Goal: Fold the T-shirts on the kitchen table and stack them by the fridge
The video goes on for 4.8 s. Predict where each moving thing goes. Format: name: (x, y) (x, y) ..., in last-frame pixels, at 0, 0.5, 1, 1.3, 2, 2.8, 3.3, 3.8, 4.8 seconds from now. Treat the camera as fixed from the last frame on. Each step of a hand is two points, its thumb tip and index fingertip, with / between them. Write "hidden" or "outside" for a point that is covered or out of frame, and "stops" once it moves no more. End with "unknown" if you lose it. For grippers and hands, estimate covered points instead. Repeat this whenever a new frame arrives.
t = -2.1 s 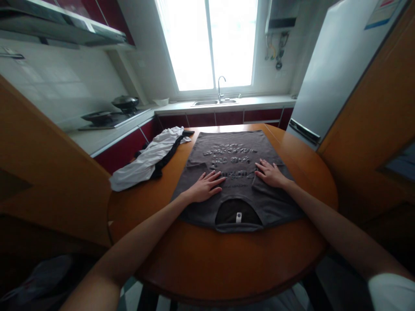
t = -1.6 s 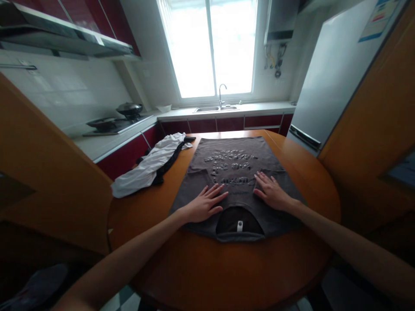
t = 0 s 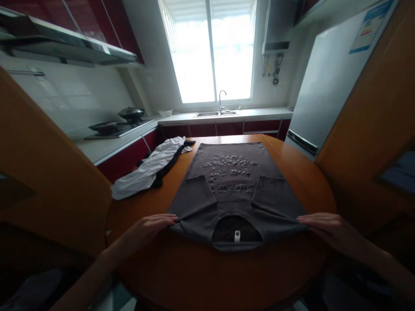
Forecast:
dark grey T-shirt: (233, 184) (232, 192) (230, 180) (231, 177) stops
left hand: (164, 226)/(176, 224) (161, 215)/(163, 215) (184, 182)/(183, 183) (182, 172)/(182, 172) (189, 171)/(189, 168) (229, 180)/(228, 172) (229, 180)/(228, 172) (237, 186)/(240, 177) (199, 190)/(196, 180)
right hand: (309, 227)/(298, 223) (311, 205)/(307, 208) (273, 176)/(275, 178) (275, 166)/(276, 167) (271, 168)/(273, 169) (231, 180)/(233, 171) (256, 175)/(259, 168) (241, 183)/(240, 174) (263, 181)/(267, 173)

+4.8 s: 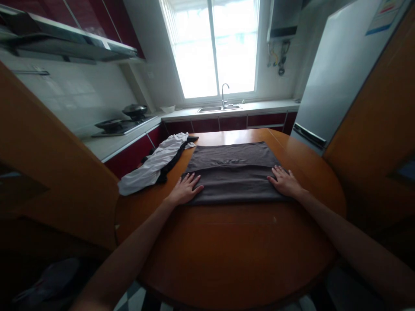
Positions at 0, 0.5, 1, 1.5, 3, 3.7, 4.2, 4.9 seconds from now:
left hand: (203, 187)/(200, 176) (218, 192)/(219, 179) unknown
right hand: (269, 177)/(272, 169) (253, 184)/(250, 172) (241, 204)/(234, 190) (246, 191)/(238, 181) (258, 185)/(259, 175) (283, 197)/(277, 183) (301, 197)/(286, 190) (299, 194)/(289, 191)

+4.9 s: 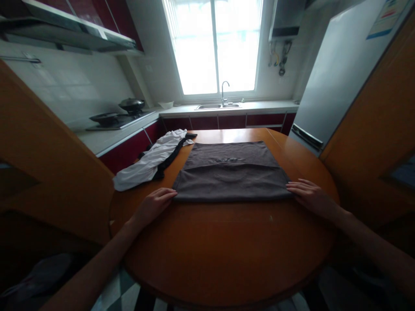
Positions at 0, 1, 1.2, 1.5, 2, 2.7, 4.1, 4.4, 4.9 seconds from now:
dark grey T-shirt: (231, 172) (231, 189) (232, 186) (231, 184) (231, 179) (230, 173) stops
left hand: (172, 199)/(178, 195) (143, 204)/(147, 202) (151, 187)/(155, 185) (179, 180)/(177, 181) (177, 164)/(175, 165) (185, 155)/(183, 156) (230, 178)/(231, 169) (229, 170)/(229, 162) (232, 165)/(231, 158)
right hand: (295, 194)/(285, 191) (319, 195)/(313, 193) (309, 178)/(304, 180) (281, 172)/(280, 174) (281, 156)/(279, 157) (271, 149)/(271, 150) (232, 177)/(231, 168) (234, 170)/(233, 161) (234, 165)/(234, 157)

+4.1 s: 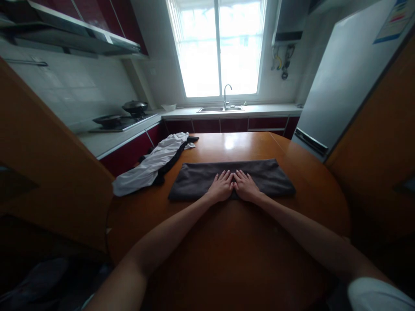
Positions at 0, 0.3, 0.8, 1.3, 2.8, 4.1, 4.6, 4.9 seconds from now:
left hand: (233, 184)/(233, 174) (231, 175)/(231, 167) (234, 170)/(234, 163) (234, 171)/(234, 165) (235, 173)/(232, 166) (201, 173)/(199, 167) (209, 177)/(208, 170) (198, 173)/(196, 166)
right hand: (235, 183)/(233, 173) (237, 175)/(236, 166) (237, 171)/(237, 162) (237, 171)/(235, 164) (240, 169)/(241, 160) (238, 174)/(240, 168) stops

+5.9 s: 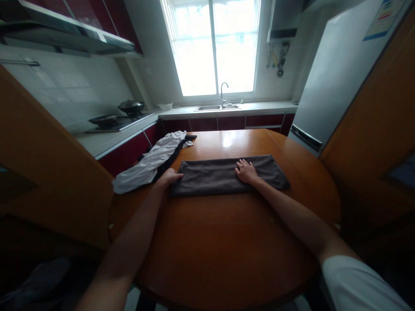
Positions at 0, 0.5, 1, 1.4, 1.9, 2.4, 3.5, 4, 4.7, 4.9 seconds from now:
dark grey T-shirt: (230, 176) (229, 175) (239, 174) (242, 173) (243, 171) (259, 168) stops
right hand: (235, 169)/(236, 163) (233, 166)/(233, 161) (213, 172)/(212, 179) (217, 169)/(218, 174) (237, 154)/(235, 157) (273, 152)/(272, 154) (272, 153)/(273, 150) (263, 158)/(266, 152) stops

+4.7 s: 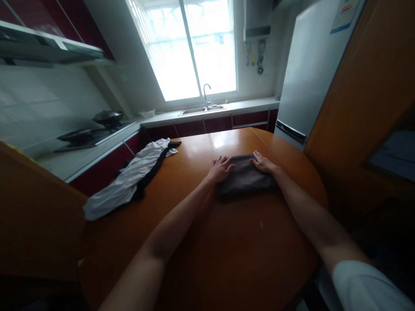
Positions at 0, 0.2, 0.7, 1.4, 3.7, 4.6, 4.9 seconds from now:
dark grey T-shirt: (244, 175) (244, 175) (244, 175) (244, 175) hidden (277, 147) (282, 144)
left hand: (233, 166)/(232, 159) (235, 187)/(241, 176) (224, 199)/(240, 188) (239, 170)/(237, 161) (213, 161)/(213, 157) stops

